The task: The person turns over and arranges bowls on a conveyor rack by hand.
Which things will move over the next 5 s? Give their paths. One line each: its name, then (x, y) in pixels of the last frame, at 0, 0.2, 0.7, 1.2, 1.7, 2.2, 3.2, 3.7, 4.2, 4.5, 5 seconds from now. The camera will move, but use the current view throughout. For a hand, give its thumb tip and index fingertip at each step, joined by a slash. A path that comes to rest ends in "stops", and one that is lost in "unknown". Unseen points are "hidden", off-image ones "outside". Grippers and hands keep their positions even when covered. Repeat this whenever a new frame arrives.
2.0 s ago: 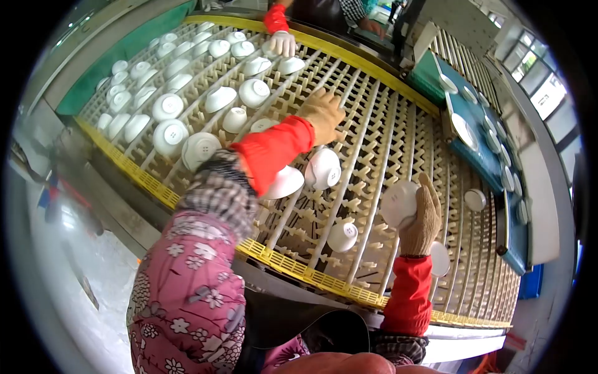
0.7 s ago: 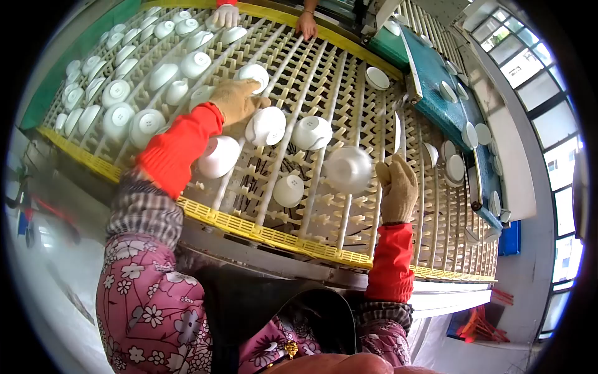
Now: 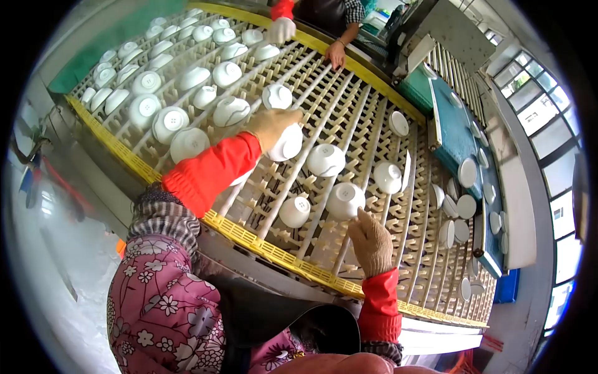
white bowl: hidden hidden hidden hidden hidden hidden (456, 248) (415, 259) (389, 261) (360, 258) hidden
white bowl: hidden hidden (457, 261) (457, 261) (457, 261) (457, 261) (457, 261) (457, 261) (457, 261) (443, 258) (406, 251)
white bowl: hidden hidden hidden hidden hidden (473, 255) (473, 255) (473, 255) (473, 255) (473, 255) (458, 237)
left hand: (296, 129)/(293, 121) (271, 110)/(259, 97) (279, 203)/(276, 175) (217, 89)/(188, 70) (347, 260)/(355, 225) (352, 260)/(352, 225) (358, 240)/(350, 222) (401, 290)/(418, 260) (402, 255)/(386, 248) (377, 243)/(373, 223) (400, 256)/(396, 227)
right hand: (356, 223)/(359, 214) (363, 227)/(365, 223) (370, 234)/(371, 230) (369, 233)/(369, 233) (368, 236)/(368, 234) (369, 237)/(371, 238) (430, 230)/(440, 225) (419, 262)/(420, 251) (447, 253)/(460, 245) (450, 248)/(451, 234) (445, 233)/(456, 225)

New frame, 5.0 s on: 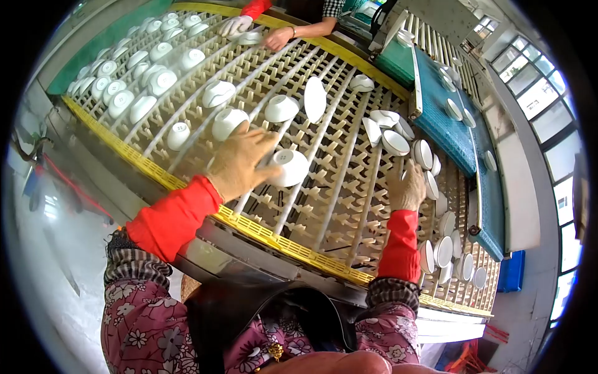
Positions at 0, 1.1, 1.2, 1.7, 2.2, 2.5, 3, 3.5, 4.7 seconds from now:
white bowl: (409, 176) (304, 140) stops
white bowl: (395, 142) (395, 142) (395, 142) (397, 144) (337, 165) (324, 170) (321, 165) stops
white bowl: (426, 256) (432, 253) (432, 249) (429, 250) (424, 249) (401, 215) (352, 211) stops
white bowl: hidden (430, 193) (430, 193) (430, 193) (430, 193) (430, 193) (430, 193) (425, 187) (332, 134)
left hand: (282, 176)/(275, 141) (358, 230)/(360, 192) (382, 231)/(386, 194) (402, 160)/(391, 149) (352, 162)/(344, 143) (338, 156)/(325, 147) (392, 204)/(391, 186) (422, 205)/(412, 195) (416, 171)/(409, 162)
right hand: (389, 172)/(405, 163) (414, 250)/(422, 250) (413, 250)/(420, 256) (415, 254)/(422, 260) (424, 248)/(423, 244) (413, 227)/(415, 211) (426, 255)/(436, 251) (430, 254)/(435, 256) (431, 256)/(435, 259)

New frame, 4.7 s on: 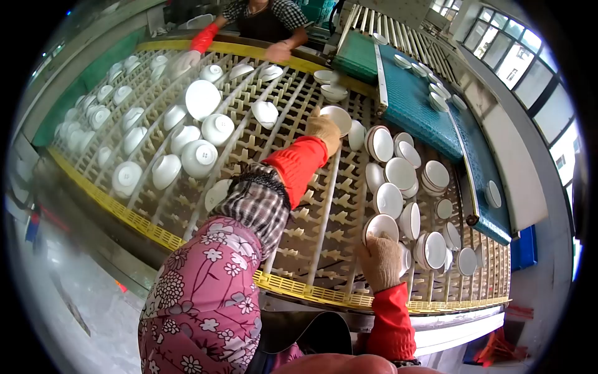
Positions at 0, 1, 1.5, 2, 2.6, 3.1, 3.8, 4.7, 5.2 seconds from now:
white bowl: (219, 194) (219, 194) (219, 194) (219, 194) (219, 194) (219, 194) (219, 194) (178, 201) (171, 202)
white bowl: (335, 121) (323, 142) (259, 143) (250, 145) stops
white bowl: (381, 230) (373, 230) (374, 227) (374, 234) (226, 190) stops
white bowl: (389, 200) (389, 200) (389, 200) (389, 200) (387, 198) (388, 200) (279, 242) (257, 238) (257, 238)
white bowl: (410, 221) (410, 221) (410, 221) (410, 221) (411, 218) (413, 216) (402, 211) (284, 181) (277, 172)
left hand: (336, 144)/(326, 136) (334, 162)/(319, 155) (265, 135)/(245, 122) (272, 251)/(257, 224) (286, 242)/(266, 235) (377, 234)/(380, 216) (282, 249)/(296, 221) (196, 208)/(179, 186) (320, 208)/(315, 174)
right hand: (360, 243)/(371, 247) (355, 249)/(366, 252) (358, 247)/(366, 248) (365, 235)/(368, 226) (387, 213)/(394, 198) (401, 238)/(413, 224) (393, 232)/(400, 231) (347, 233)/(357, 213) (412, 253)/(421, 261)

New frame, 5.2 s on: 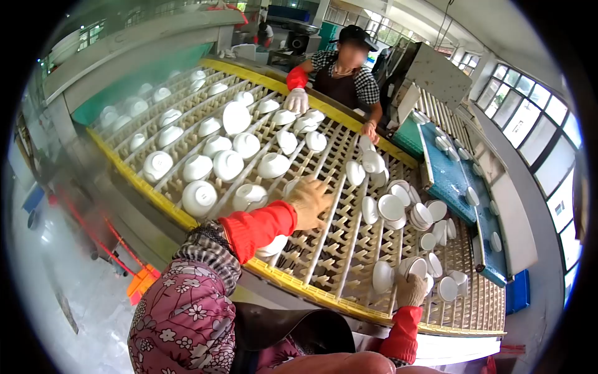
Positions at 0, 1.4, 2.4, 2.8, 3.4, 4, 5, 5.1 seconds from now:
white bowl: (391, 208) (391, 208) (363, 224) (326, 185) (327, 191) (322, 190) stops
white bowl: (414, 269) (428, 262) (409, 272) (409, 266) (345, 209) stops
white bowl: hidden hidden (433, 258) (433, 258) (432, 257) (420, 280) stops
left hand: (324, 224)/(324, 196) (337, 236)/(334, 214) (366, 230)/(375, 213) (319, 184)/(310, 177) (322, 206)/(330, 183) (329, 252)/(327, 229) (372, 245)/(368, 230) (398, 251)/(396, 231)
right hand: (398, 275)/(405, 284) (410, 258)/(415, 252) (400, 279)/(406, 282) (409, 264)/(410, 263) (410, 260)/(420, 250) (418, 265)/(424, 267) (425, 280)/(432, 266) (420, 290)/(427, 276)

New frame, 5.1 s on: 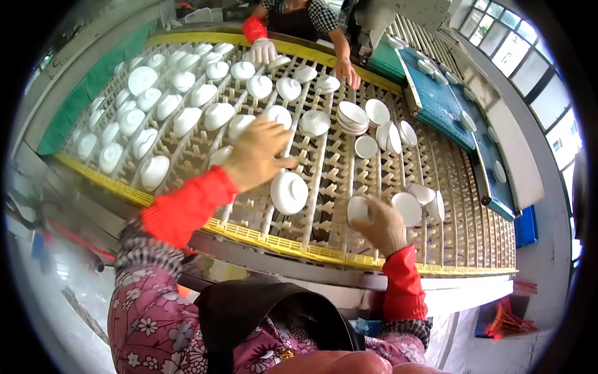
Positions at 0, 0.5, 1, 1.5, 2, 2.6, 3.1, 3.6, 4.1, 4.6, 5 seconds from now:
white bowl: (154, 172) (154, 172) (154, 172) (154, 172) (185, 160) (182, 164) stops
white bowl: (290, 193) (290, 193) (290, 193) (308, 207) (289, 189) (289, 189) (289, 189) (292, 189) (295, 189) (285, 187) (285, 187)
small white cup: (365, 147) (365, 147) (365, 147) (365, 147) (365, 147) (370, 140) (301, 156) stops
white bowl: (389, 137) (389, 137) (389, 137) (389, 137) (389, 137) (389, 137) (389, 137) (389, 135) (347, 167) (349, 164) (344, 164)
white bowl: (407, 134) (407, 134) (407, 134) (407, 134) (407, 134) (407, 134) (407, 134) (407, 134) (414, 177) (416, 186) (411, 183)
left hand: (294, 162)/(287, 137) (367, 178)/(362, 159) (356, 235)/(374, 200) (318, 216)/(329, 194) (202, 165)/(184, 151) (252, 171)/(232, 158) (262, 173)/(244, 151) (302, 189)/(290, 164) (310, 189)/(304, 162) (362, 179)/(356, 152) (345, 178)/(353, 152)
right hand: (356, 219)/(368, 198) (395, 209)/(405, 205) (367, 214)/(368, 204) (405, 184)/(420, 169) (398, 183)/(408, 171) (357, 150)/(363, 135) (363, 129)/(369, 120) (380, 152)/(380, 149) (410, 176)/(417, 165) (423, 194)/(428, 182) (441, 200)/(436, 201)

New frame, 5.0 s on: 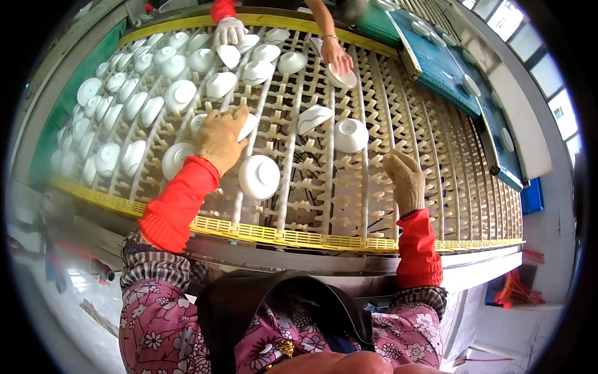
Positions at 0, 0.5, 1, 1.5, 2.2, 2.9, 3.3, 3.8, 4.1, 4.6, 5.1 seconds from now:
white bowl: (243, 124) (242, 136) (235, 141) stops
white bowl: (315, 119) (315, 119) (312, 120) (315, 138) stops
left hand: (243, 140)/(245, 108) (236, 151)/(241, 122) (334, 131)/(326, 104) (313, 184)/(314, 152) (365, 243)/(351, 215) (329, 196)/(306, 184) (329, 200)/(306, 182) (332, 198)/(308, 184) (334, 195)/(308, 186) (342, 199)/(310, 185) (350, 199)/(323, 191)
right hand: (391, 155)/(386, 157) (367, 167)/(375, 167) (359, 185)/(361, 172) (361, 188)/(361, 168) (363, 183)/(364, 177) (404, 190)/(397, 179) (413, 182)/(410, 172) (416, 186)/(411, 177) (421, 189)/(415, 180) (426, 192)/(421, 183) (428, 194)/(423, 185)

